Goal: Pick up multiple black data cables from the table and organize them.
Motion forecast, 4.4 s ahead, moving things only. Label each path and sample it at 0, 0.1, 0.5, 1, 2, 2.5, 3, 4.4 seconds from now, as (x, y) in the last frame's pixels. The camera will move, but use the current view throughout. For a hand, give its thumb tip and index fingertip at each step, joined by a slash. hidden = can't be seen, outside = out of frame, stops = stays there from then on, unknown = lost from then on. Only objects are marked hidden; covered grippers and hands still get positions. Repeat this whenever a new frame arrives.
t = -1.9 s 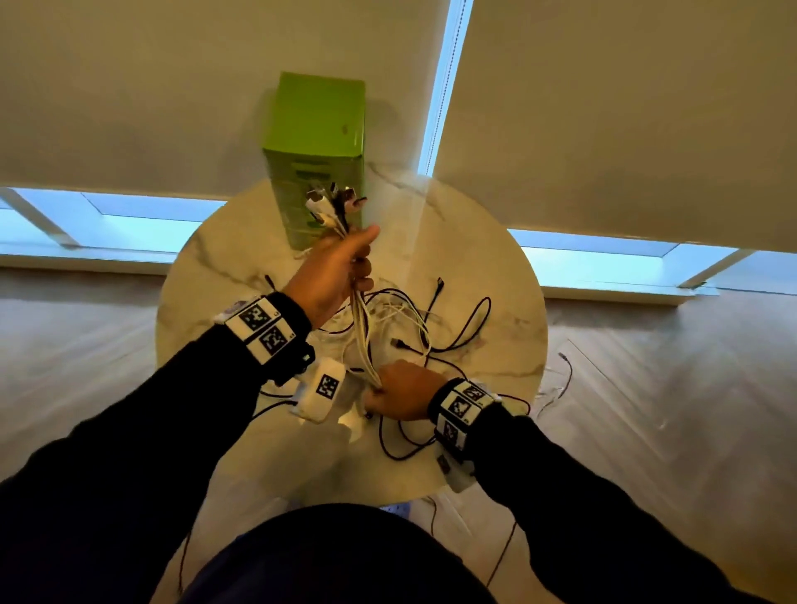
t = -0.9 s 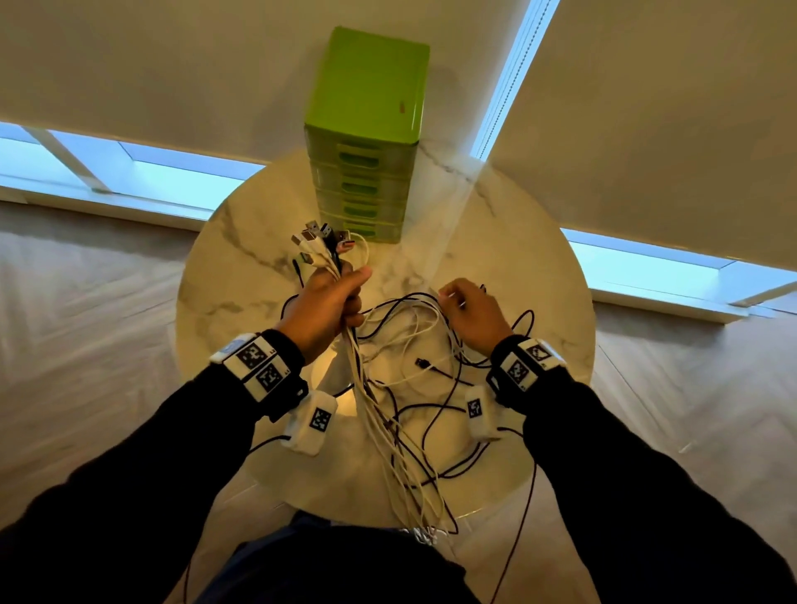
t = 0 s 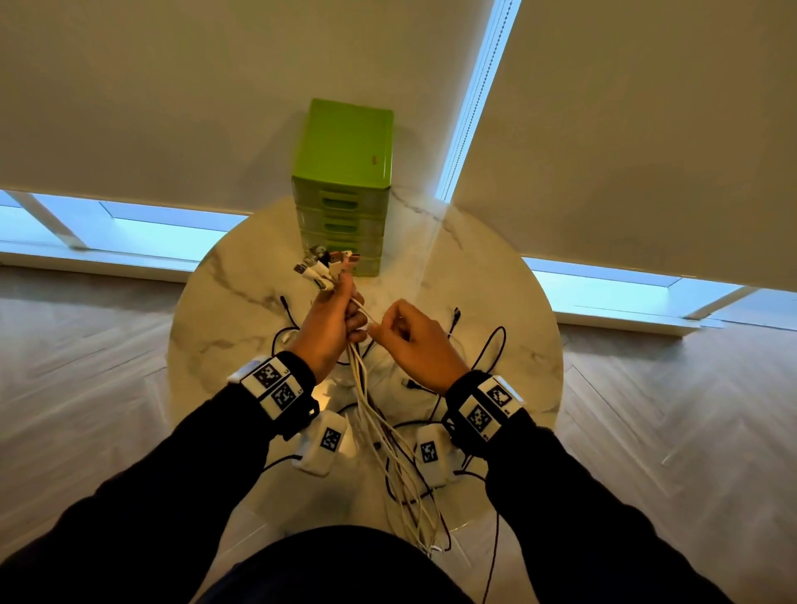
bundle of mostly white data cables: (354, 351) (342, 340) (258, 303) (293, 344) (269, 343) (293, 335) (441, 346) (544, 390)
white data cable: (371, 321) (373, 333) (365, 360) (317, 275) (319, 283) (359, 313) (543, 311) (658, 409)
left hand: (345, 270)/(355, 299) (327, 262)/(346, 289) (206, 187)/(236, 228) (282, 264)/(319, 289) (272, 257)/(296, 282) (321, 254)/(313, 266) (480, 270)/(482, 293) (594, 331)/(598, 352)
right hand: (370, 325)/(389, 333) (372, 337)/(388, 361) (382, 363)/(398, 400) (318, 285)/(305, 295) (335, 283)/(344, 310) (369, 313)/(371, 335) (540, 315)/(523, 320) (639, 407)/(620, 420)

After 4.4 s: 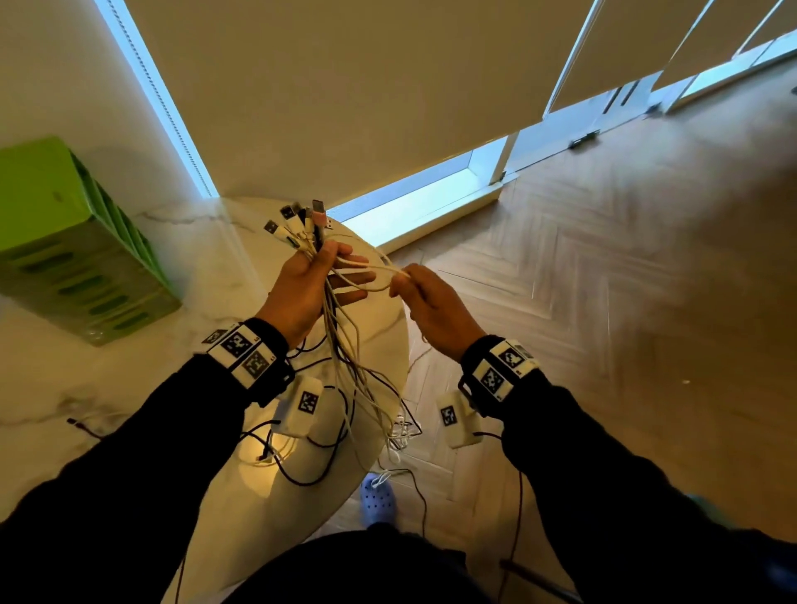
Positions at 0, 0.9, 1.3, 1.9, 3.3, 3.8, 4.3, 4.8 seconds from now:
bundle of mostly white data cables: (331, 311) (338, 335) (250, 263) (130, 363) (128, 406) (144, 419) (18, 444) outside
thin white data cable: hidden hidden (275, 331) (275, 331) (144, 353) (150, 365) (152, 390) (117, 333)
left hand: (332, 241)/(353, 255) (343, 248)/(328, 280) (200, 195)/(209, 205) (64, 282)/(63, 309) (84, 343)/(85, 360) (81, 345)/(120, 370) outside outside
right hand: (398, 277)/(395, 296) (363, 425)/(377, 421) (354, 334)/(367, 332) (220, 379)/(247, 402) (126, 359)/(134, 361) (140, 374)/(159, 376) (184, 400)/(201, 408) (156, 321)/(185, 339)

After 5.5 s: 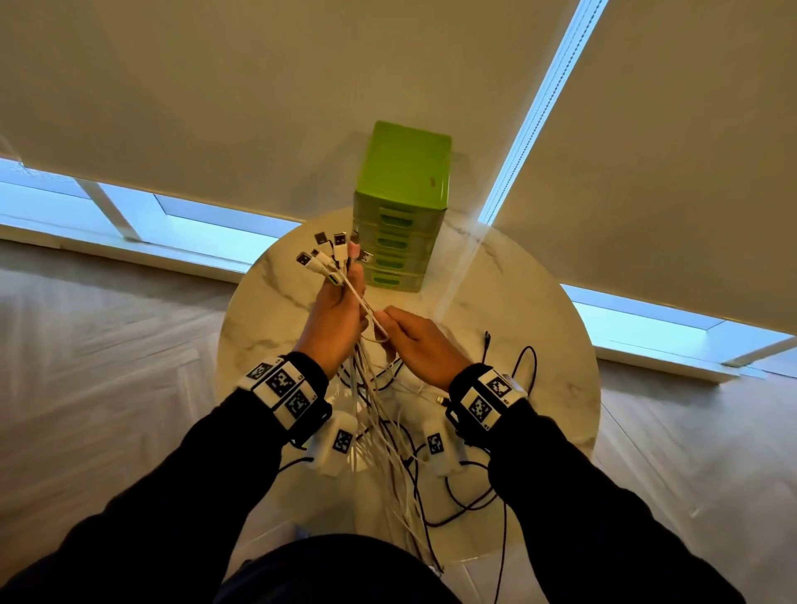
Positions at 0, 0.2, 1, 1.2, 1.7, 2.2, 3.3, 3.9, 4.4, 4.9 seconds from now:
bundle of mostly white data cables: (359, 349) (337, 346) (335, 361) (337, 355) (272, 327) (396, 364) (586, 454) (615, 466) (619, 451) (566, 433)
thin white data cable: (379, 324) (382, 345) (382, 281) (382, 325) (405, 345) (458, 335) (697, 516) (724, 492) (650, 506) hidden
left hand: (358, 263)/(357, 267) (319, 248)/(339, 268) (366, 271)/(376, 309) (363, 281)/(367, 296) (256, 235)/(256, 240) (427, 289)/(430, 298) (625, 390)/(629, 403) (682, 407)/(668, 412) (662, 365)/(656, 400) (638, 366)/(629, 405)
right hand: (378, 312)/(379, 341) (383, 342)/(395, 381) (373, 296)/(370, 312) (375, 323)/(383, 343) (421, 356)/(427, 378) (486, 364)/(466, 350) (662, 551)/(657, 544) (732, 487)/(714, 507) (645, 502)/(640, 452) (538, 508)/(568, 521)

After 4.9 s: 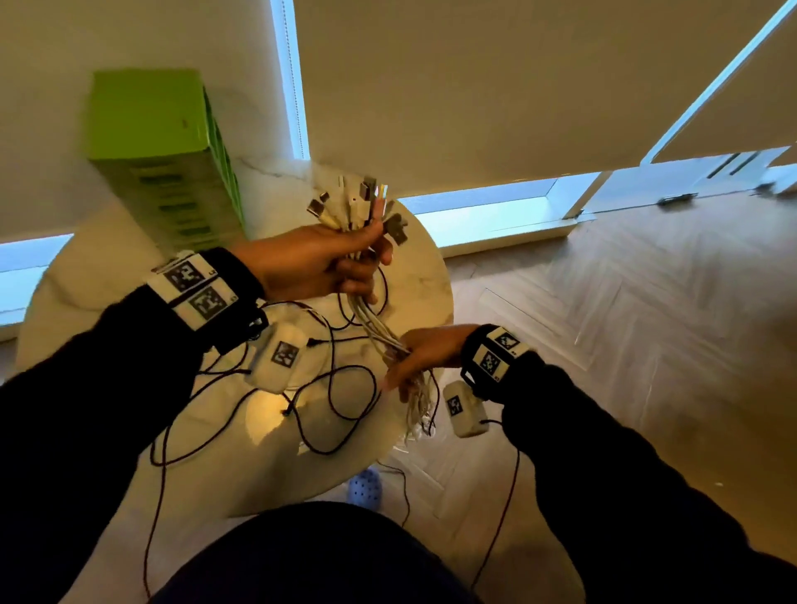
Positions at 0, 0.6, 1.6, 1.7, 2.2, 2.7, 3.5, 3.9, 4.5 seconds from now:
bundle of mostly white data cables: (365, 311) (197, 246) (76, 390) (75, 396) (122, 369) (135, 365) (149, 362) (59, 329) (74, 342)
thin white data cable: hidden hidden (201, 356) (187, 347) (128, 307) (164, 294) (187, 325) (205, 317) (134, 231)
left hand: (382, 224)/(390, 262) (121, 150)/(127, 165) (12, 314)/(16, 339) (17, 320)/(18, 347) (76, 282)/(84, 306) (112, 288)/(98, 306) (104, 277)/(146, 290) outside/(7, 254) (21, 235)/(73, 270)
right hand: (381, 387)/(405, 384) (276, 357)/(302, 362) (192, 358)/(196, 348) (185, 336)/(198, 338) (133, 308)/(131, 312) (167, 299)/(161, 298) (193, 343)/(205, 345) (238, 324)/(255, 341) (151, 242)/(172, 268)

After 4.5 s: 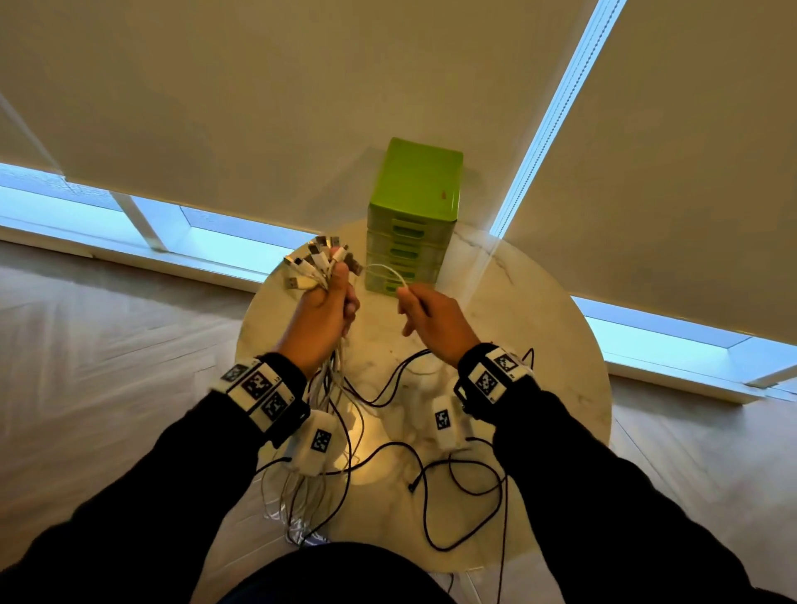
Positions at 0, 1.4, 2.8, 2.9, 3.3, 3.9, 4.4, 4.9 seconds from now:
bundle of mostly white data cables: (333, 351) (323, 349) (311, 354) (315, 357) (311, 358) (326, 352) (276, 329) (319, 335)
thin white data cable: (401, 280) (402, 297) (410, 313) (424, 296) (410, 322) (381, 320) (407, 292) (376, 313)
left hand: (342, 262)/(355, 297) (372, 278)/(375, 275) (347, 280)/(349, 280) (357, 289)/(359, 286) (341, 276)/(348, 287) (367, 279)/(375, 284) (314, 247)/(325, 264) (364, 278)/(366, 290)
right hand: (402, 289)/(404, 314) (403, 305)/(392, 300) (412, 327)/(407, 357) (426, 311)/(423, 326) (418, 320)/(385, 306) (373, 347)/(373, 319) (413, 307)/(415, 325) (370, 318)/(376, 332)

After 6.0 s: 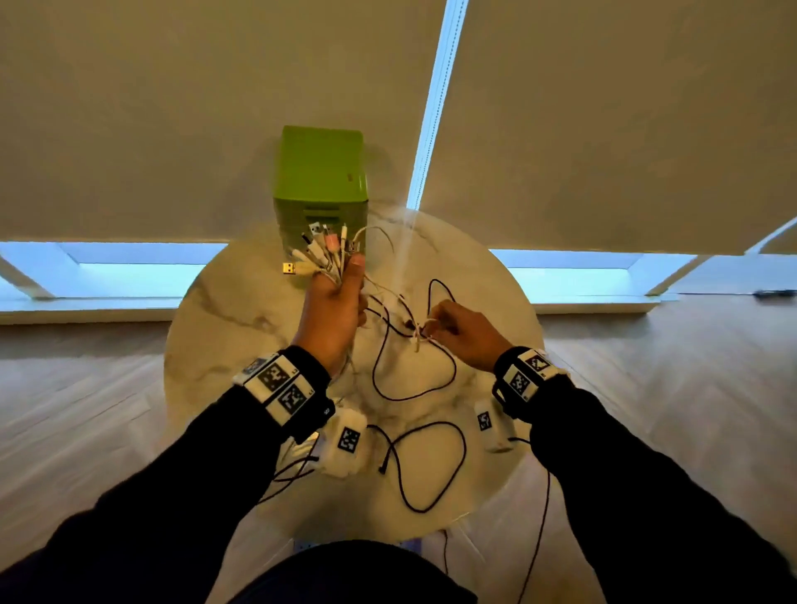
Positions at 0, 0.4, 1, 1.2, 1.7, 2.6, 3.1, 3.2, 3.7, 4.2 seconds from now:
bundle of mostly white data cables: (336, 330) (478, 361) (549, 395) (565, 398) (539, 378) (592, 403) (634, 400) (673, 414) outside (722, 455)
thin white data cable: (413, 324) (540, 368) (670, 408) (665, 414) (649, 385) hidden hidden hidden hidden hidden
left hand: (357, 258)/(361, 275) (518, 307)/(520, 322) (596, 332)/(594, 343) (611, 333)/(614, 347) (575, 302)/(580, 320) (637, 374)/(619, 384) (679, 393)/(685, 391) (670, 434)/(686, 406) (704, 454)/(672, 434) (778, 436)/(751, 440)
right hand: (431, 330)/(430, 324) (525, 404)/(549, 336) (672, 425)/(658, 429) (615, 443)/(639, 399) (641, 388)/(640, 402) (552, 423)/(567, 429) (649, 382)/(612, 395) (683, 399)/(672, 409) outside (717, 425)/(728, 443)

